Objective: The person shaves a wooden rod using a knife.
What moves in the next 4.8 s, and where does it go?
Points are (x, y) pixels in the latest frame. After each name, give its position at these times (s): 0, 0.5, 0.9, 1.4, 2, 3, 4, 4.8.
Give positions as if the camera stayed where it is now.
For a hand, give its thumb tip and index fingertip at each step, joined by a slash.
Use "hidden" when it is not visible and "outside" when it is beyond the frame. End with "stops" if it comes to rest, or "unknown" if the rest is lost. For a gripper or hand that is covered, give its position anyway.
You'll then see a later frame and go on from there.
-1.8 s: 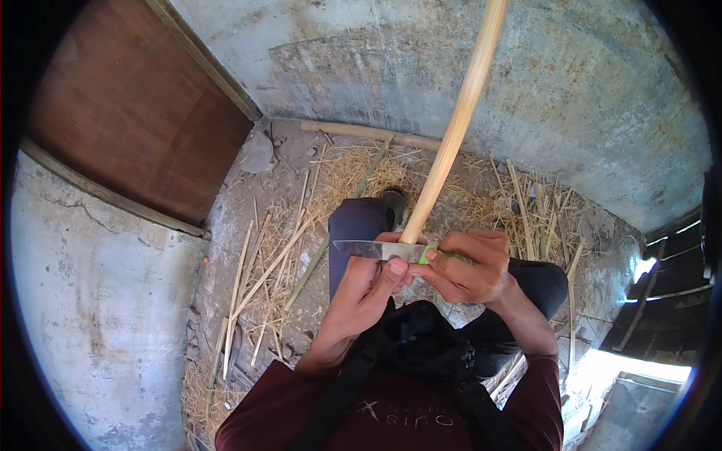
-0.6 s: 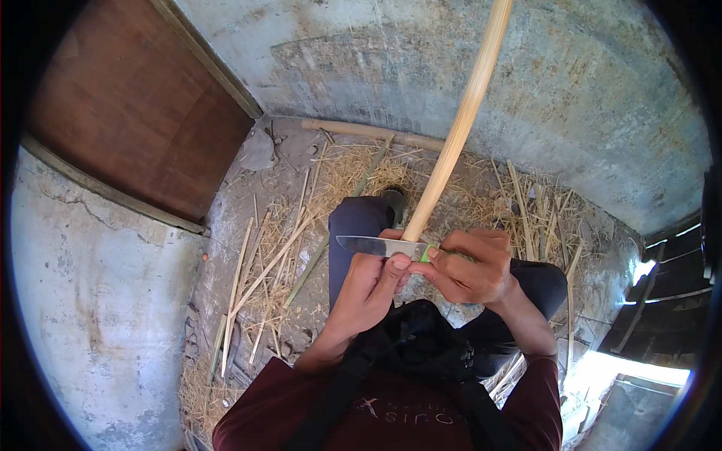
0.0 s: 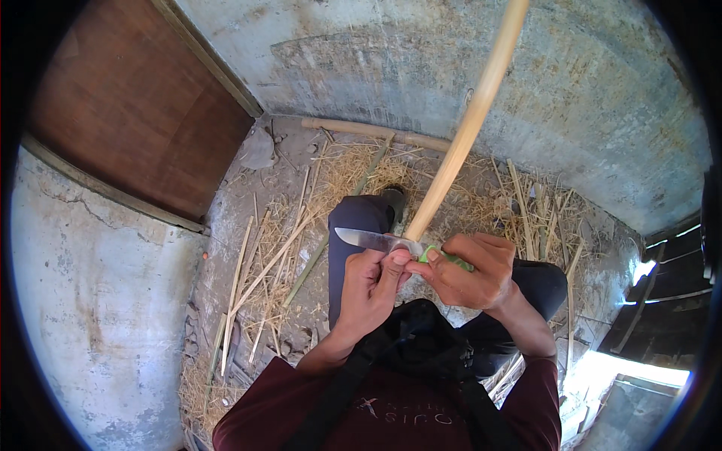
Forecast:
long pale wooden rod: (460, 147) (451, 146) (462, 147) (462, 147) (471, 148) (475, 148) (487, 149) (454, 158)
knife with green handle: (407, 247) (407, 246) (407, 247) (408, 245) (408, 243) (412, 247) (420, 238) (508, 187)
right hand: (414, 267)/(435, 260) (413, 267)/(434, 259) (414, 269)/(435, 264) (413, 265)/(433, 259) (415, 263)/(436, 258) (416, 269)/(436, 258) (425, 253)/(447, 253) (504, 205)/(527, 212)

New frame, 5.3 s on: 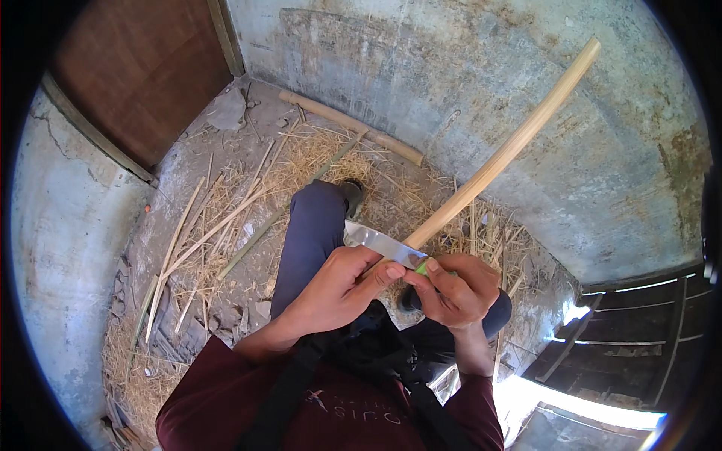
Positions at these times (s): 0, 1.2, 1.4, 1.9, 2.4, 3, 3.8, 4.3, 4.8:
long pale wooden rod: (479, 182) (492, 192) (479, 183) (483, 195) (464, 200) (427, 208) (446, 190) (458, 194) (461, 194)
knife with green handle: (406, 256) (408, 255) (411, 248) (447, 232) (515, 194) (497, 164) (376, 264) stops
left hand: (398, 266)/(396, 276) (405, 267)/(394, 269) (404, 272)/(392, 267) (403, 280)/(384, 278) (379, 287)/(361, 287) (358, 283)/(343, 293) (383, 278)/(389, 276) (379, 278)/(390, 291) (388, 276)/(397, 295)
right hand: (402, 273)/(427, 266) (404, 271)/(428, 269) (407, 265)/(430, 265) (437, 254)/(463, 256) (510, 199)/(523, 220) (493, 171)/(505, 180) (380, 285)/(398, 268) (379, 289)/(396, 281) (384, 288)/(399, 279)

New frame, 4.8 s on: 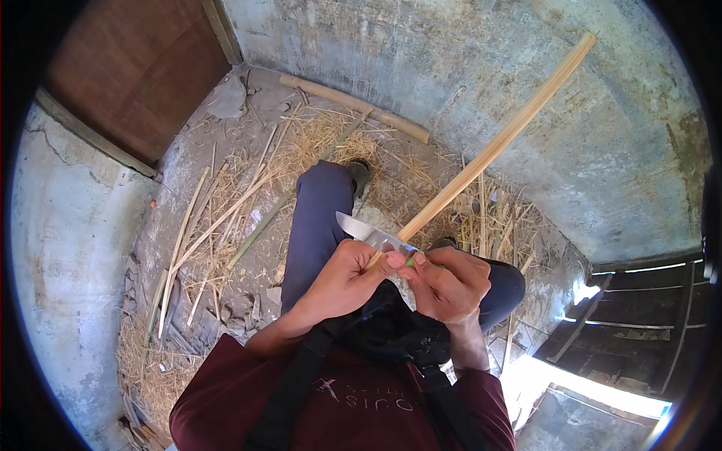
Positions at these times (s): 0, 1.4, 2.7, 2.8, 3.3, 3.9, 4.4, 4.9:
long pale wooden rod: (475, 168) (487, 174) (474, 181) (472, 176) (490, 174) (499, 182) (504, 185) (508, 189)
knife with green handle: (395, 246) (406, 242) (512, 193) (491, 204) (416, 238) (414, 241) stops
left hand: (403, 255)/(412, 275) (406, 250)/(374, 276) (391, 261)/(383, 267) (394, 258)/(391, 261) (407, 258)/(409, 257) (412, 256)/(407, 264) (412, 257)/(406, 266) (414, 255)/(409, 260)
right hand: (398, 269)/(414, 258) (406, 263)/(425, 259) (505, 210)/(519, 218) (484, 223)/(500, 226) (416, 258)/(437, 252) (415, 264)/(435, 260) (412, 267)/(433, 263) (414, 264)/(435, 266)

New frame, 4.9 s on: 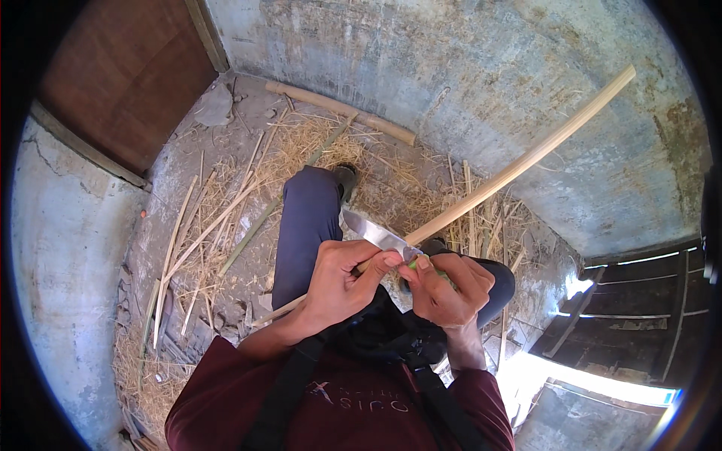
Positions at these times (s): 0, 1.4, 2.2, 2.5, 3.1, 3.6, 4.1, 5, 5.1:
long pale wooden rod: (491, 187) (485, 191) (429, 169) (465, 177) (475, 179) (477, 184) (474, 189) stops
knife with green handle: (399, 247) (403, 243) (524, 209) (421, 237) (395, 250) (400, 248) (412, 243) (396, 253) (397, 252)
left hand: (398, 256)/(394, 261) (396, 251)/(386, 262) (357, 246)/(367, 256) (390, 265)/(389, 259) (393, 261)/(383, 274) (396, 261)/(381, 273) (401, 261)/(385, 267) (401, 279)/(389, 271) (402, 278)/(390, 271)
right hand: (399, 265)/(420, 267) (403, 259)/(423, 261) (512, 223)/(520, 239) (422, 253)/(441, 254) (394, 270)/(412, 262) (399, 265)/(417, 260) (414, 256)/(430, 255) (397, 270)/(412, 262) (400, 268)/(415, 260)

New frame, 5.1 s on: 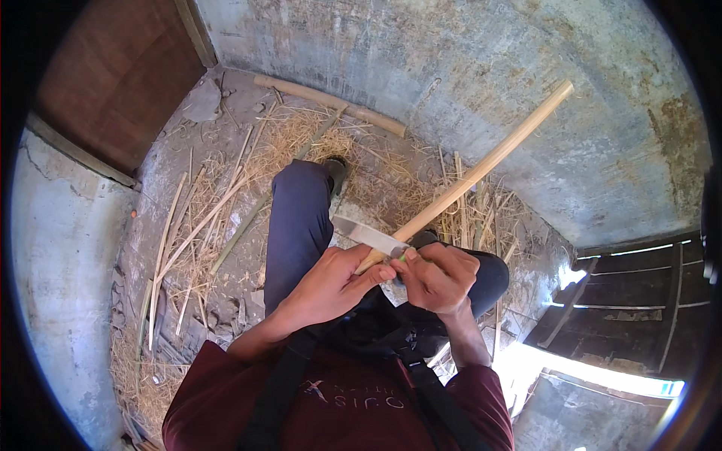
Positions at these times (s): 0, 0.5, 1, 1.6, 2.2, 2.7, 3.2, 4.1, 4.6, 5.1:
long pale wooden rod: (465, 184) (468, 182) (462, 184) (433, 212) (420, 187) (438, 180) (444, 175) (459, 187) (465, 181) (468, 183)
knife with green handle: (389, 246) (405, 237) (418, 231) (527, 175) (451, 192) (384, 244) (386, 244) (415, 229) (391, 247) (408, 244)
left hand: (395, 272)/(382, 265) (393, 268)/(379, 264) (385, 270)/(373, 265) (359, 283)/(346, 288) (361, 261)/(350, 267) (386, 261)/(383, 260) (388, 257)/(383, 273) (384, 259)/(376, 267) (381, 262)/(372, 270) (380, 265)/(375, 270)
right hand: (393, 262)/(408, 254) (404, 254)/(422, 246) (413, 245)/(432, 241) (521, 180)/(524, 193) (456, 205)/(473, 189) (386, 260)/(405, 246) (388, 261)/(404, 259) (418, 245)/(434, 244) (393, 264)/(411, 258) (400, 260)/(421, 252)

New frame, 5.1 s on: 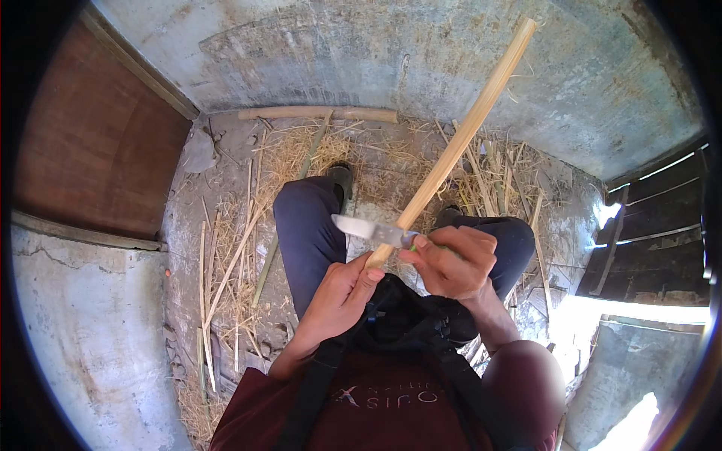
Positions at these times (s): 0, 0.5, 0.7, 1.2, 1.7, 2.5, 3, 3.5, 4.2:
long pale wooden rod: (451, 154) (432, 185) (435, 172) (437, 182) (436, 172) (433, 184) (351, 176) (384, 136) (417, 121)
knife with green handle: (400, 238) (449, 177) (446, 186) (453, 175) (518, 109) (532, 78) (522, 143) (483, 107) (387, 200)
left hand: (381, 266)/(382, 270) (371, 280)/(369, 286) (369, 278)/(366, 286) (373, 284)/(366, 291) (358, 291)/(353, 300) (357, 301)/(352, 308) (319, 258)/(305, 271) (352, 218)/(355, 229) (378, 225)/(389, 220)
right hand: (398, 256)/(414, 244) (450, 198)/(469, 200) (442, 203)/(462, 203) (458, 190)/(478, 190) (520, 120)/(531, 135) (530, 88)/(541, 100) (515, 150)/(524, 147) (478, 121)/(490, 114) (398, 218)/(408, 198)

